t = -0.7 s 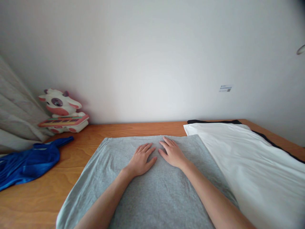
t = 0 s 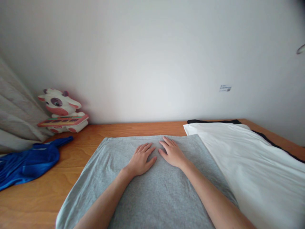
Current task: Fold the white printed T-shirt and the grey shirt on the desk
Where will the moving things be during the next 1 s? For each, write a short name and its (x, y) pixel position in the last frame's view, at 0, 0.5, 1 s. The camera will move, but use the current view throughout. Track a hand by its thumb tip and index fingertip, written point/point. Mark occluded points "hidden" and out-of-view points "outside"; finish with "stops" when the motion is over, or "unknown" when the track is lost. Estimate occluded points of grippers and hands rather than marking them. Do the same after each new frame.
left hand: (156, 158)/(156, 148) (153, 155)/(154, 147) (148, 155)/(151, 150)

